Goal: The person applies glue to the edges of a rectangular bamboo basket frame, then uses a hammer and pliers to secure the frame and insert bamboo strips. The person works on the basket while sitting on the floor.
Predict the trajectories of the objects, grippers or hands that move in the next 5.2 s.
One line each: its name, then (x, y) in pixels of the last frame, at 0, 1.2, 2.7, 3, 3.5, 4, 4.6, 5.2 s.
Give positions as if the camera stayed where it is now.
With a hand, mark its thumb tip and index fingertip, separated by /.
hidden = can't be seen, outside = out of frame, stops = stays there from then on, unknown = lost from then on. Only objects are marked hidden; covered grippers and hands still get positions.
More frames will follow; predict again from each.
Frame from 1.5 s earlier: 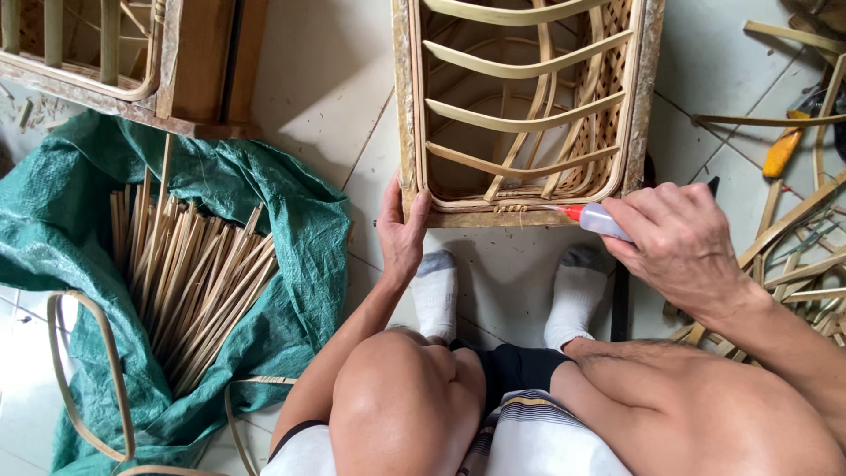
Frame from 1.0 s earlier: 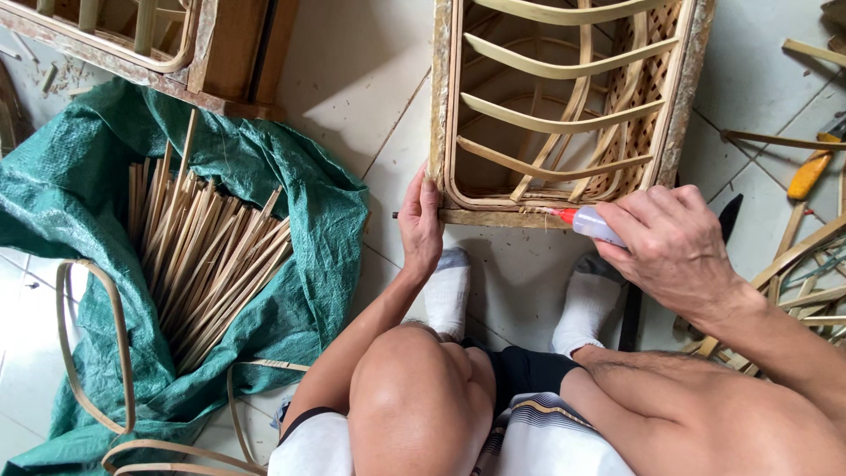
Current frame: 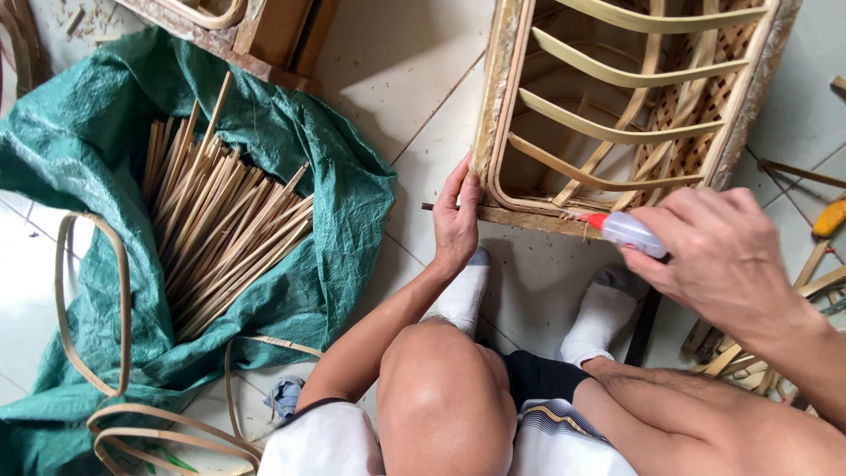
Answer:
small glue bottle with red nozzle: (627, 231) (555, 118) outside outside outside outside outside outside
bamboo basket in wooden frame: (625, 99) (636, 89) (656, 57) (661, 48) (667, 41) (664, 43) (659, 53) (653, 58)
left hand: (473, 179)/(472, 154) (463, 178)/(476, 152) (476, 171)/(481, 147) (477, 169)/(485, 145) (481, 166)/(488, 140) stops
right hand: (626, 254)/(638, 220) (580, 97)/(555, 87) outside outside outside outside outside outside

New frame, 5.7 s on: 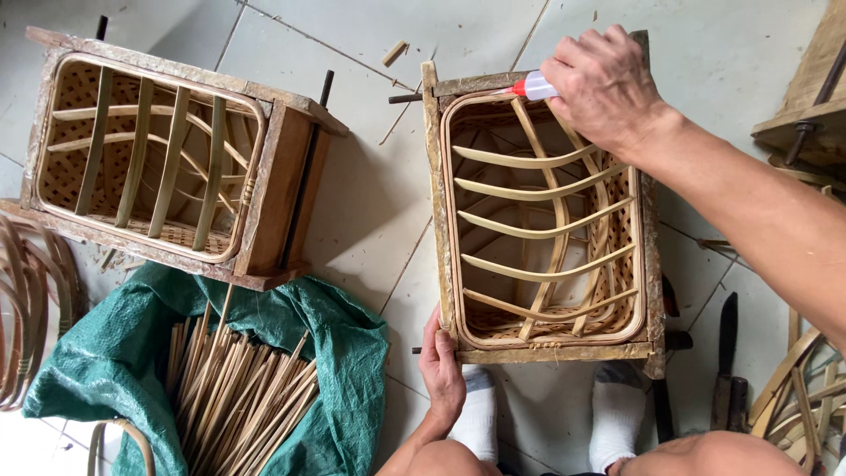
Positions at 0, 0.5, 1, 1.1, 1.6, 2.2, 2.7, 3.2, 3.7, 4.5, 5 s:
small glue bottle with red nozzle: (537, 86) (585, 81) (625, 78) (642, 79) (671, 155) (657, 171) (652, 209) (654, 262) (657, 307) (670, 363) (679, 346)
bamboo basket in wooden frame: (542, 216) (541, 214) (537, 214) (535, 213) (528, 212) (529, 213) (527, 214) (527, 210) (527, 209) (520, 214) (531, 232)
left hand: (442, 331)/(442, 304) (442, 330)/(442, 305) (438, 327)/(442, 302) (436, 330)/(441, 306) (437, 328)/(439, 306) (440, 329)/(443, 308) (439, 328)/(441, 307) (435, 329)/(438, 309) (437, 327)/(438, 305) (441, 324)/(439, 302) (483, 351)/(451, 309)
right hand: (555, 83)/(563, 78) (603, 77)/(612, 76) (643, 81)/(651, 72) (663, 80)/(668, 73) (676, 163)/(660, 167) (662, 171)/(649, 185) (660, 205)/(646, 224) (662, 260)/(647, 273) (666, 306)/(652, 312) (675, 378)/(665, 362) (693, 363)/(688, 331)

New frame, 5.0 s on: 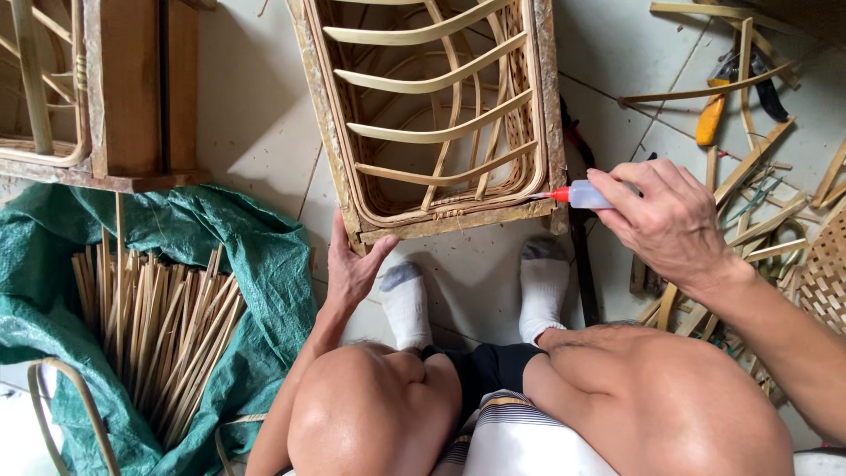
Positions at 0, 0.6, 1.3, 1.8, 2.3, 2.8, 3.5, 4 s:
small glue bottle with red nozzle: (587, 194) (561, 208) (531, 216) (501, 220) (475, 224) (448, 231) (421, 233) (404, 110)
bamboo basket in wooden frame: (434, 95) (433, 101) (433, 105) (432, 109) (423, 112) (423, 110) (419, 102) (431, 89)
left hand: (395, 237)/(360, 199) (392, 239)/(358, 201) (392, 243)/(344, 198) (388, 245)/(337, 198) (378, 243)/(334, 198) (380, 244)/(332, 199) (378, 244)/(333, 199) (361, 224)/(343, 199)
right hand: (602, 211)/(593, 175) (575, 226)/(567, 192) (544, 235)/(537, 200) (515, 240)/(506, 207) (491, 244)/(480, 212) (465, 251)/(451, 217) (439, 249)/(424, 221) (423, 106)/(406, 79)

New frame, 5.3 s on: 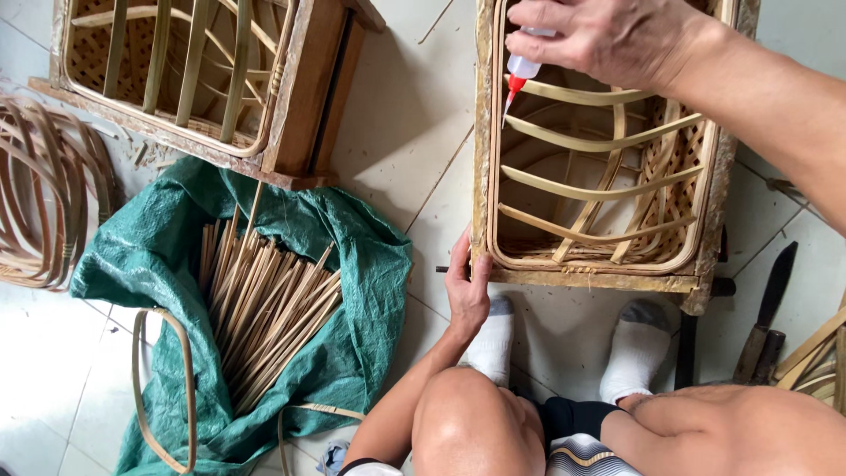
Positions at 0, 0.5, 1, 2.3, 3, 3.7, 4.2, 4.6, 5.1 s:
small glue bottle with red nozzle: (524, 63) hidden hidden (766, 92) (801, 23) outside outside outside (718, 275)
bamboo basket in wooden frame: (608, 132) (613, 129) (604, 149) (585, 128) (593, 124) (603, 129) (606, 129) stops
left hand: (488, 254)/(475, 225) (493, 258)/(479, 227) (491, 258)/(478, 227) (483, 257)/(476, 231) (483, 256)/(476, 230) (488, 260)/(480, 232) (488, 259)/(480, 231) (488, 260)/(480, 233) (541, 291)/(515, 240)

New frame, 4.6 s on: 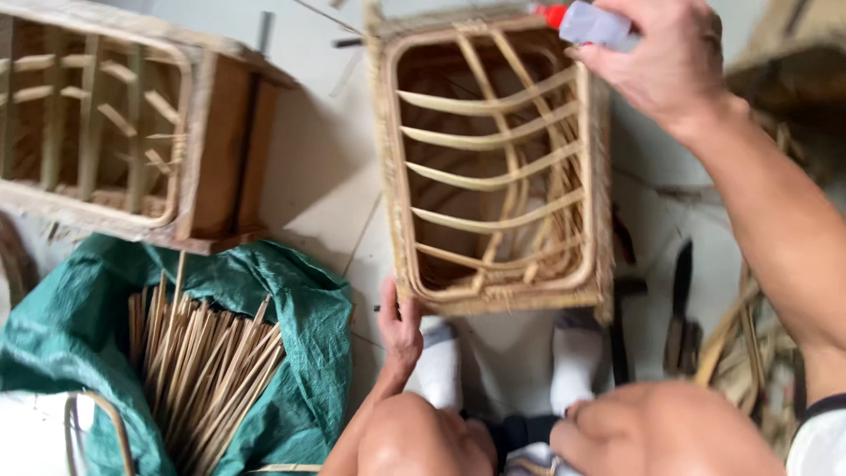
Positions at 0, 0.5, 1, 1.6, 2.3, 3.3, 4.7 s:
small glue bottle with red nozzle: (591, 25) (619, 277) (619, 287) (664, 278) (357, 200) (416, 51) (456, 36)
bamboo basket in wooden frame: (489, 161) (484, 161) (482, 159) (488, 177) (464, 158) (476, 158) (487, 171)
left hand: (410, 295)/(400, 271) (460, 317)/(421, 275) (465, 314)/(426, 275) (459, 323)/(404, 289) (380, 291)/(380, 275) (392, 299)/(384, 283) (423, 322)/(403, 293)
right hand: (589, 64)/(602, 48) (608, 278)/(601, 288) (606, 281)/(602, 297) (649, 286)/(654, 249) (392, 166)/(368, 163) (441, 30)/(434, 21) (472, 26)/(460, 12)

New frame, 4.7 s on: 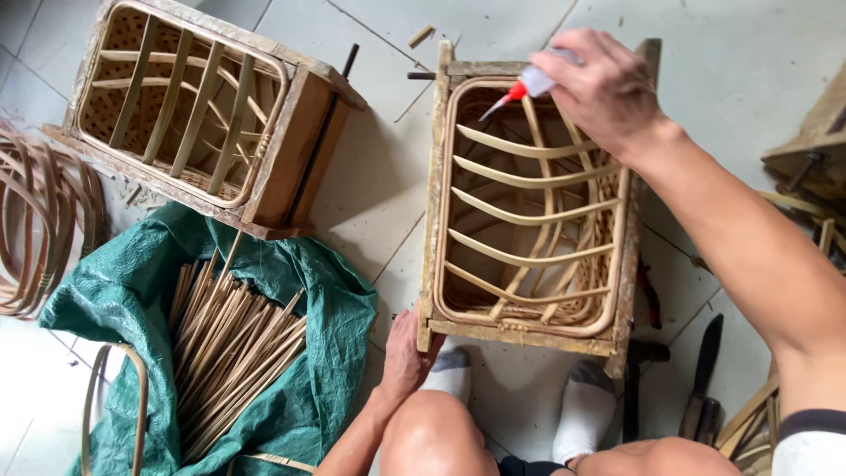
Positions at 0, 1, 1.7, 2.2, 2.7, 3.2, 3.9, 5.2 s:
small glue bottle with red nozzle: (538, 79) (537, 38) (609, 79) (627, 87) (703, 268) (692, 238) stops
bamboo basket in wooden frame: (535, 206) (539, 201) (539, 204) (538, 211) (536, 213) (523, 213) (518, 11) (556, 131)
left hand: (445, 332)/(432, 299) (447, 331)/(422, 290) (450, 332)/(430, 295) (448, 332)/(433, 298) (451, 326)/(442, 304) (458, 343)/(442, 321) (491, 162)/(461, 137) (310, 211)/(302, 196)
right hand: (552, 76)/(544, 63) (541, 35)/(544, 27) (615, 89)/(620, 66) (642, 98)/(642, 76) (689, 266)/(715, 259) (605, 383)/(630, 347) (639, 121)/(663, 118) (619, 271)/(641, 263)

